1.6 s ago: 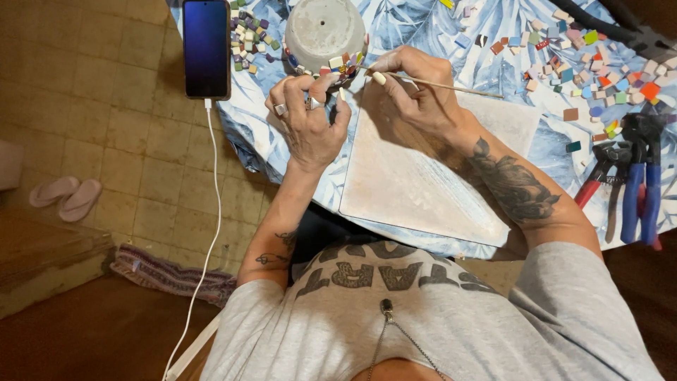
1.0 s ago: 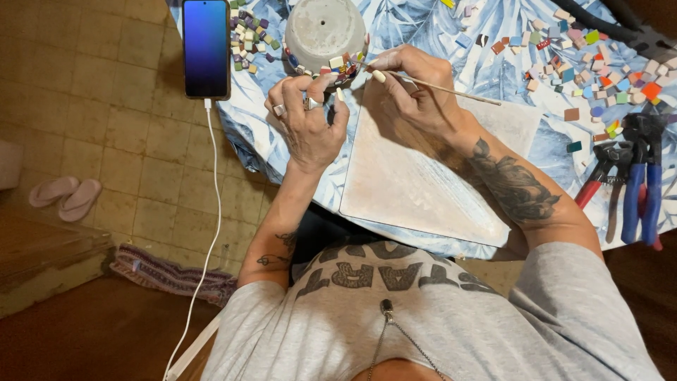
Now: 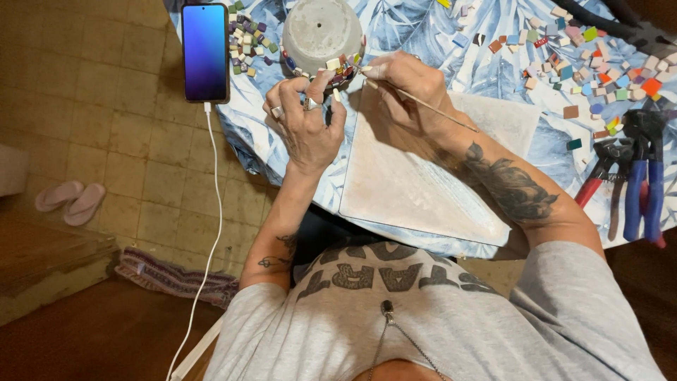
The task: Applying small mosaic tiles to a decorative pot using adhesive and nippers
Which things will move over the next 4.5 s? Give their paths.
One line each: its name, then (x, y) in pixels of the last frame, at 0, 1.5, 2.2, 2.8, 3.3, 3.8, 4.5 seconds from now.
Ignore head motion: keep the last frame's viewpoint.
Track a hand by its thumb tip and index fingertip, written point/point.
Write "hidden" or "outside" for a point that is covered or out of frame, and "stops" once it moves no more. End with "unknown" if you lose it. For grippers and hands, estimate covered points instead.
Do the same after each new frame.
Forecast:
thin wooden stick: (417, 99) (433, 97) (418, 108) (415, 115) (410, 117) (409, 120) (407, 121)
left hand: (328, 96)/(328, 74) (320, 99)/(304, 81) (326, 100)/(322, 81) stops
right hand: (382, 76)/(370, 74) (386, 74)/(376, 70) (385, 90)/(374, 83) (379, 96)/(370, 90) stops

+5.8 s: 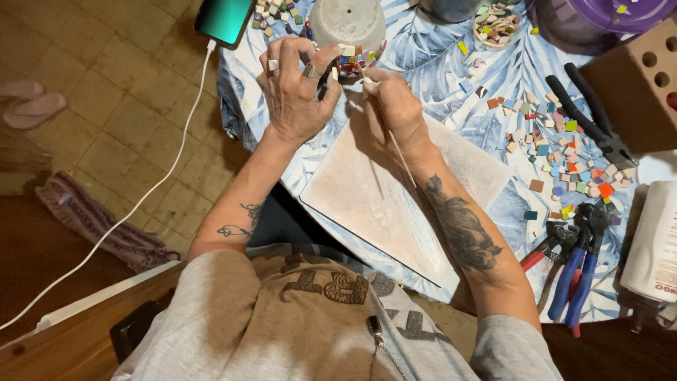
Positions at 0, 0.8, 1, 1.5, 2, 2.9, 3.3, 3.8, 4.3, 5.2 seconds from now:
thin wooden stick: (387, 126) (385, 126) (386, 126) (385, 127) (384, 127) (383, 127) (389, 125) (388, 125) (408, 107) (420, 109)
left hand: (327, 75)/(333, 52) (327, 75)/(333, 50) (329, 75)/(331, 52) (328, 76)/(332, 54) (327, 76)/(331, 53) (327, 76)/(331, 52) (327, 76)/(332, 53) (327, 76)/(333, 53) (326, 71)/(313, 42) (320, 68)/(309, 39)
right hand: (366, 94)/(365, 84) (360, 94)/(369, 92) (358, 94)/(369, 95) (360, 95)/(370, 96) (361, 94)/(368, 94) (358, 95)/(367, 95) (363, 90)/(372, 92) (362, 92)/(372, 93) (396, 71)/(392, 73) (400, 67)/(395, 68)

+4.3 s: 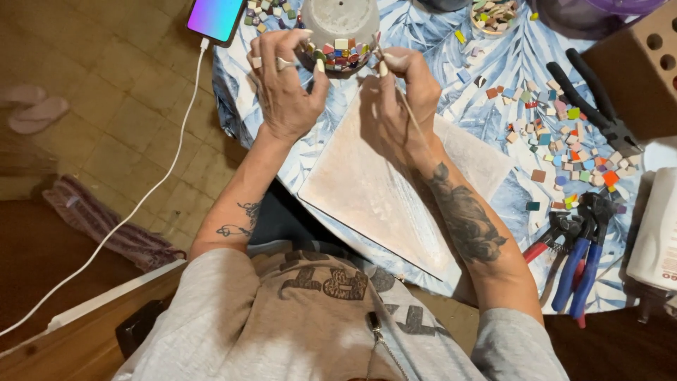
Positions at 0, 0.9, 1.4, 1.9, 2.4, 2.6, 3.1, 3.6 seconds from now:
thin wooden stick: (403, 101) (412, 102) (391, 116) stops
left hand: (319, 66)/(305, 37) (313, 64)/(300, 34) (317, 72)/(329, 54) stops
right hand: (390, 64)/(386, 66) (393, 59)/(388, 61) (368, 83)/(361, 79) (372, 83)/(364, 81) (368, 81)/(365, 82) (373, 83)/(371, 82) stops

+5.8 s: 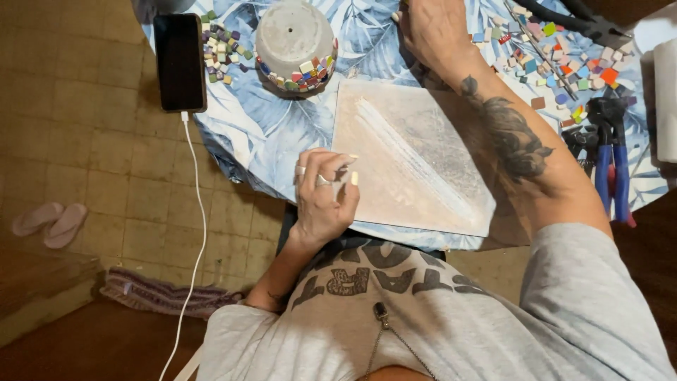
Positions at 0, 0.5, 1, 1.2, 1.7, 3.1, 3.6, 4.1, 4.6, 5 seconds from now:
yellow mosaic tile: (413, 11) (413, 11) (413, 13) (428, 55) (449, 134) (485, 167) (474, 174) (471, 179) (470, 184) (457, 186)
blue-handled tile nippers: (610, 151) (610, 151) (610, 151) (610, 151) (610, 151) (610, 151) (635, 153) (653, 148) (652, 158) (650, 168)
left hand: (350, 177)/(348, 158) (356, 179)/(358, 161) (377, 175)/(374, 152) (392, 162)/(397, 143) (450, 142)/(445, 136) (490, 161)/(498, 169) (477, 176)/(477, 179) (473, 184)/(456, 189) (466, 186)/(464, 191) (451, 193)/(443, 183)

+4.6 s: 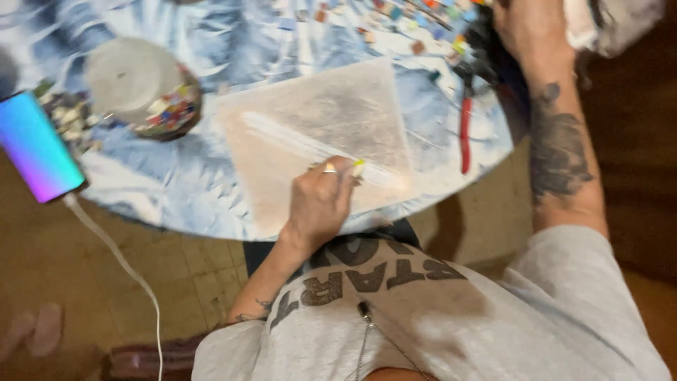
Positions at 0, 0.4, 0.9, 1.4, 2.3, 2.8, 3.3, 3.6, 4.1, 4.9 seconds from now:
yellow mosaic tile: (360, 162) (346, 170) (348, 168) (340, 159) (335, 167) (329, 167) (318, 163) (321, 172) stops
yellow mosaic tile: hidden outside hidden hidden (357, 104) hidden hidden hidden hidden hidden
blue-handled tile nippers: (498, 80) (484, 99) (484, 99) (484, 99) (484, 99) (484, 99) (484, 99) (484, 99) (505, 95) (488, 133)
left hand: (352, 168)/(357, 171) (342, 180)/(334, 171) (345, 177)/(336, 175) (333, 169)/(335, 164) (327, 175)/(330, 178) (322, 179)/(322, 175) (306, 172)/(317, 182) (309, 178)/(320, 188) (310, 182)/(320, 189) (314, 187)/(325, 182)

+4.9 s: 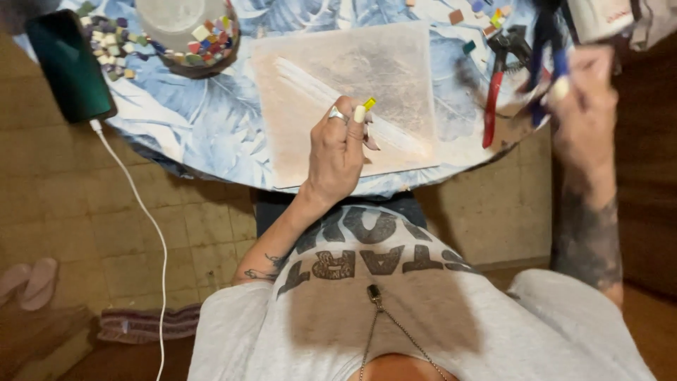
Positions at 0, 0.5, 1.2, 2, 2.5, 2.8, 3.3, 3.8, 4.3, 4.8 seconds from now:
yellow mosaic tile: (369, 104) (354, 103) (360, 112) (354, 111) (356, 115) (357, 118) stops
blue-handled tile nippers: (548, 58) (362, 136) (424, 126) (414, 110) (417, 114) (417, 118) (412, 124) (408, 129) (405, 129) (412, 126)
left hand: (360, 115)/(367, 118) (342, 111)/(357, 126) (356, 121)/(359, 94) (357, 119)/(354, 97) (356, 119)/(356, 98) (357, 120)/(357, 100) (355, 122)/(354, 103) stops
right hand: (552, 84)/(542, 87) (422, 161)/(416, 166) (449, 138)/(448, 144) (446, 128)/(436, 138) (448, 127)/(437, 136) (447, 128)/(437, 135) (446, 131)/(438, 139) (445, 133)/(439, 141) (444, 134)/(439, 139) (443, 134)/(423, 105)

